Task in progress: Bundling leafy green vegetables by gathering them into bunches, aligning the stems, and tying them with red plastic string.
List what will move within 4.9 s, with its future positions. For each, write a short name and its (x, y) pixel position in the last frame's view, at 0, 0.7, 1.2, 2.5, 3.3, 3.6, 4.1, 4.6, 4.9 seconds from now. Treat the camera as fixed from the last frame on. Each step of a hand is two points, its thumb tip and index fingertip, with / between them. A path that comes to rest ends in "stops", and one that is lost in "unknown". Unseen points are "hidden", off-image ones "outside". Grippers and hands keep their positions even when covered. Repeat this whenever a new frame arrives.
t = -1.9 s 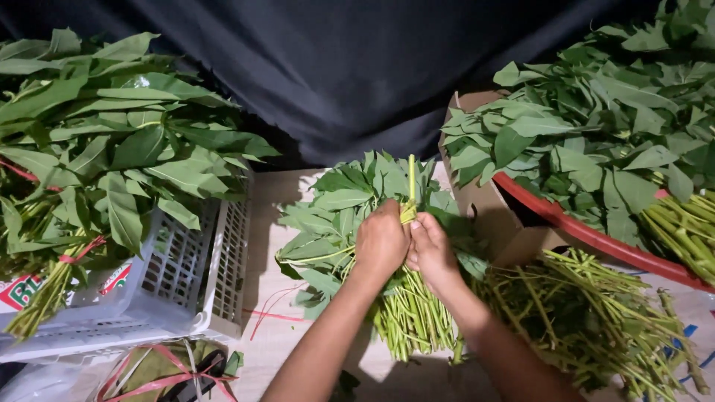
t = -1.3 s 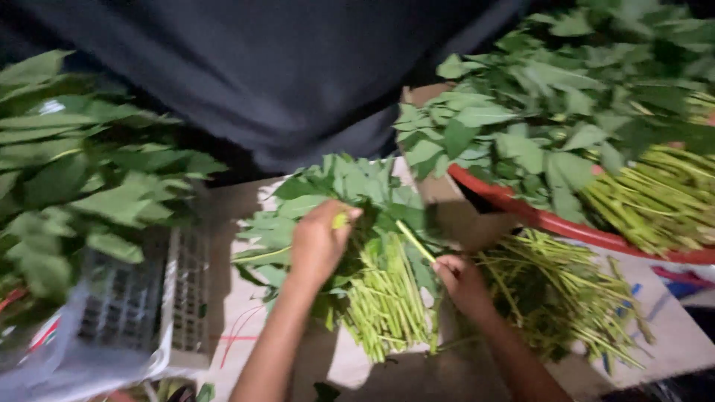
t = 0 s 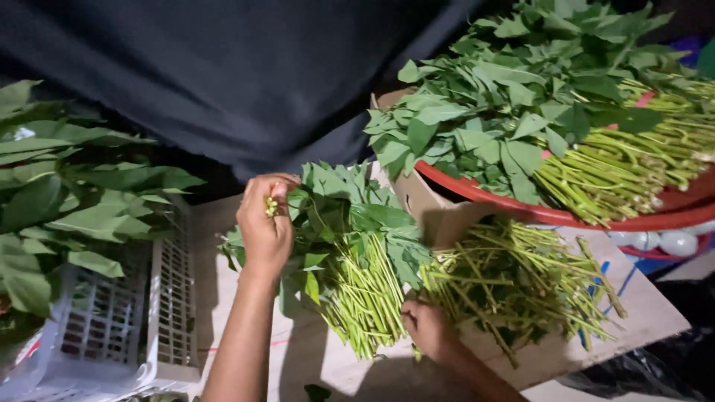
bunch of leafy greens: (279, 240) (275, 249) (291, 253) (290, 253) (268, 244) (266, 247) (270, 251) (280, 259) (282, 260)
green vegetable stem: hidden (382, 231) (367, 194) (348, 210) (404, 278) (406, 279) (398, 270) (393, 215) (374, 218)
left hand: (278, 185)/(291, 191) (336, 214)/(332, 219) (363, 238)/(364, 236) (341, 228)/(338, 224) (306, 196)/(306, 201) (310, 202)/(312, 213) (333, 212)/(325, 227) (368, 254)/(372, 239) (365, 241)/(371, 237)
right hand: (407, 317)/(404, 316) (394, 267)/(392, 256) (369, 223)/(367, 219) (358, 235)/(365, 231) (411, 292)/(412, 283) (408, 294)/(412, 291) (399, 288)/(398, 286) (380, 235)/(381, 248) (380, 232)/(379, 240)

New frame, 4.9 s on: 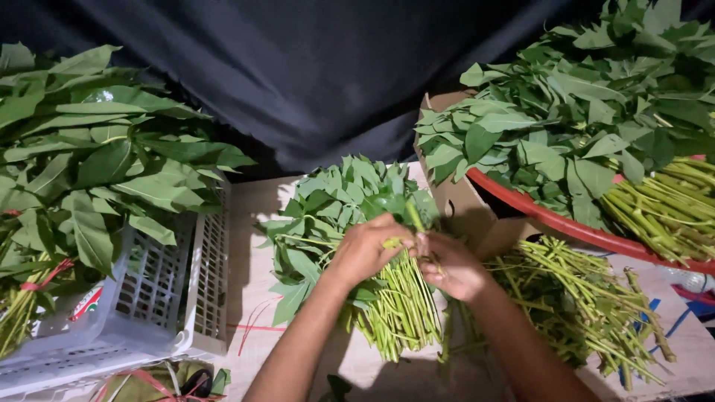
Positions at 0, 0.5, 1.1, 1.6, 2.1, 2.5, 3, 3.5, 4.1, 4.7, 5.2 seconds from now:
bunch of leafy greens: (324, 251) (326, 238) (325, 238) (323, 237) (330, 241) (333, 244) (334, 246) (327, 243) (349, 250) (332, 250) (348, 244)
green vegetable stem: hidden hidden hidden hidden (431, 234) (410, 203) (415, 196) (405, 230) (414, 226) (400, 222) (410, 216)
left hand: (409, 244)/(416, 241) (382, 217)/(369, 230) (376, 214)/(371, 222) (373, 211)/(362, 230) (401, 240)/(395, 249) (406, 249)/(412, 237) (393, 241)/(392, 234) (385, 230)/(393, 207) (360, 203)/(363, 200) (393, 227)/(398, 213) (361, 190)/(367, 194)
right hand: (421, 236)/(419, 244) (526, 270)/(518, 254) (554, 270)/(558, 258) (431, 336)/(439, 336) (439, 272)/(437, 263) (413, 231)/(412, 224) (410, 221)/(407, 220) (409, 249)/(406, 238) (416, 245)/(406, 236) (409, 238)/(399, 233) (410, 239)/(401, 235)

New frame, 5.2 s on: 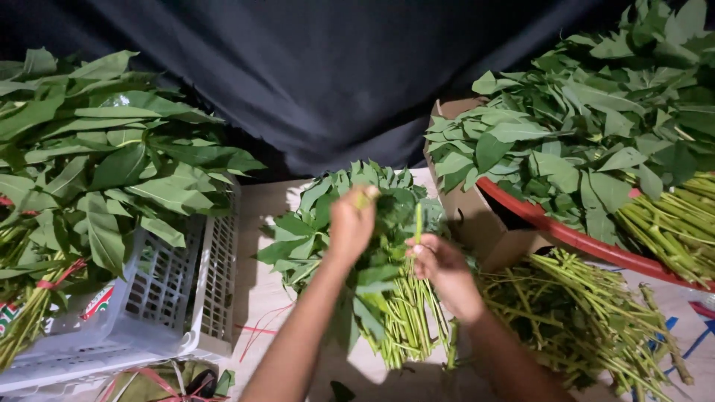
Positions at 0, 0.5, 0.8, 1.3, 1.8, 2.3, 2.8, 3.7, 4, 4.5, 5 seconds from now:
bunch of leafy greens: (355, 251) (328, 172) (343, 183) (373, 217) (377, 202) (407, 186) (381, 215) (345, 228) (350, 229) (345, 223) (342, 219)
left hand: (370, 197)/(376, 201) (256, 37)/(275, 54) (306, 68)/(319, 88) (403, 159)/(391, 177) (423, 270)/(401, 273) (334, 274)/(345, 257) (359, 234)/(376, 237) (331, 199)/(351, 217) (345, 193)/(364, 211) (360, 199)/(376, 214) (366, 203)/(380, 223)
right hand: (418, 247)/(409, 243) (510, 308)/(508, 302) (501, 302)/(494, 293) (413, 234)/(361, 261) (371, 206)/(354, 215) (389, 198)/(398, 220) (379, 241)/(381, 254) (408, 248)/(391, 266) (388, 270)/(368, 272) (380, 257)/(373, 256) (382, 244)/(379, 247)

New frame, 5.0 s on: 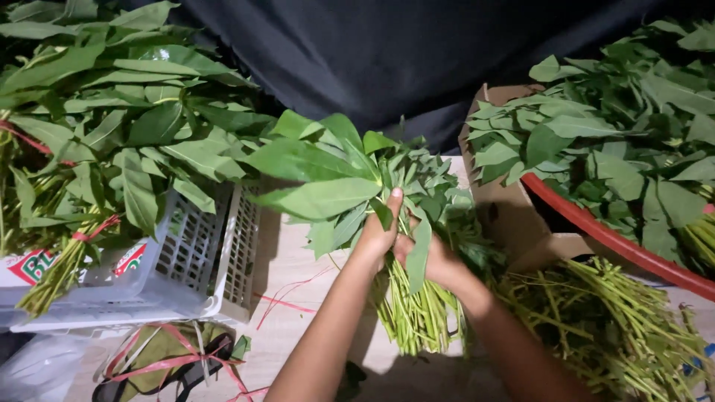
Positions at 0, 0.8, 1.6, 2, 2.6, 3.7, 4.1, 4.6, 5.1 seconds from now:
bunch of leafy greens: (369, 201) (412, 195) (414, 200) (412, 203) (412, 204) (399, 198) (403, 200) (355, 241) (369, 223)
red plastic string: (281, 293) (310, 278) (302, 263) (314, 278) (313, 276) (307, 254) (324, 286) hidden hidden
left hand: (396, 187)/(407, 210) (288, 294)/(284, 276) (289, 266)/(301, 276) (317, 305)/(307, 291) (294, 298)/(290, 297) (301, 253)/(303, 246) (316, 241)/(333, 243) (404, 258)/(402, 259) (406, 257)/(404, 249)
right hand: (407, 231)/(404, 234) (425, 203)/(418, 217) (426, 213)/(418, 223) (425, 214)/(415, 225) (425, 215)/(416, 227) (412, 209)/(404, 223) (408, 208)/(402, 221) (370, 246)/(372, 256) (394, 211)/(402, 242)

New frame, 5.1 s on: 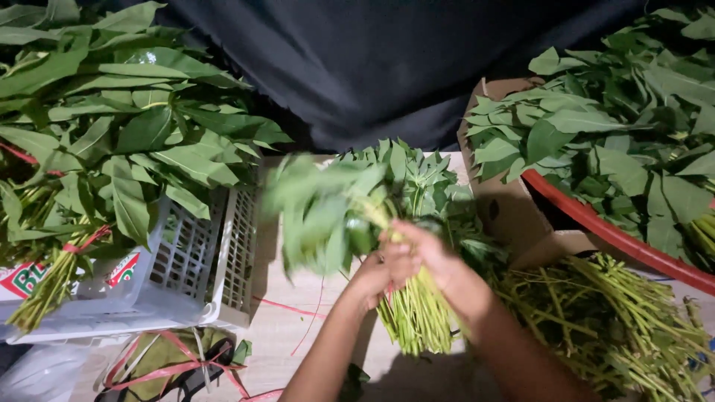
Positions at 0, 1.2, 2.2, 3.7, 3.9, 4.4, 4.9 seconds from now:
bunch of leafy greens: (369, 223) (363, 230) (363, 233) (385, 227) (385, 229) (381, 233) (363, 254)
red plastic string: hidden (380, 261) (402, 245) hidden hidden hidden (384, 249)
left hand: (407, 257)/(405, 249) (375, 252)/(375, 251) (387, 257)/(390, 260) (410, 261)/(413, 264) (406, 238)/(411, 231) (368, 233)/(365, 235) (383, 221)/(387, 231)
right hand: (395, 210)/(403, 242) (379, 254)/(384, 291) (388, 256)/(390, 235) (418, 234)/(411, 235) (407, 235)/(400, 242) (401, 252)/(398, 249) (395, 282)/(385, 271)

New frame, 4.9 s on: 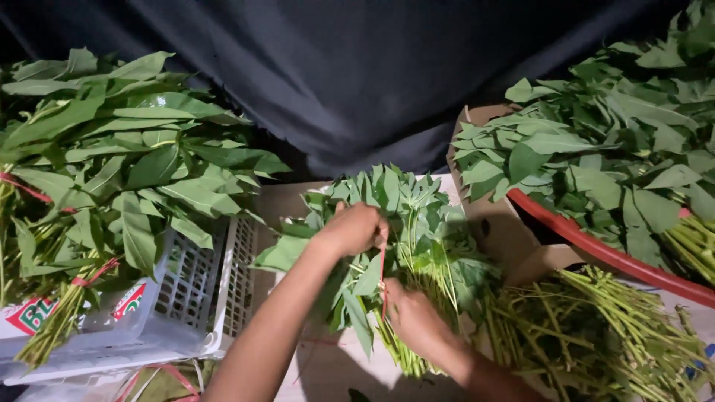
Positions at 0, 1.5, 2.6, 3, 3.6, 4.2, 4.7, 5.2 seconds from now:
bunch of leafy greens: (363, 274) (389, 254) (381, 261) (383, 268) (381, 271) (385, 278) stops
red plastic string: (383, 268) (414, 259) (401, 273) (400, 276) (394, 280) (401, 279) (392, 279) (402, 266)
left hand: (381, 240)/(385, 250) (401, 281)/(403, 276) (382, 283)/(388, 292) (399, 287)/(396, 280) (388, 275)/(396, 275) (399, 280)/(403, 279) (388, 286)/(391, 281) (376, 305)/(382, 311)
right hand: (395, 301)/(385, 291) (410, 261)/(417, 259) (406, 279)/(402, 280) (407, 288)/(402, 284) (401, 296)/(398, 291) (415, 269)/(403, 260) (400, 281)/(397, 278) (406, 270)/(403, 275)

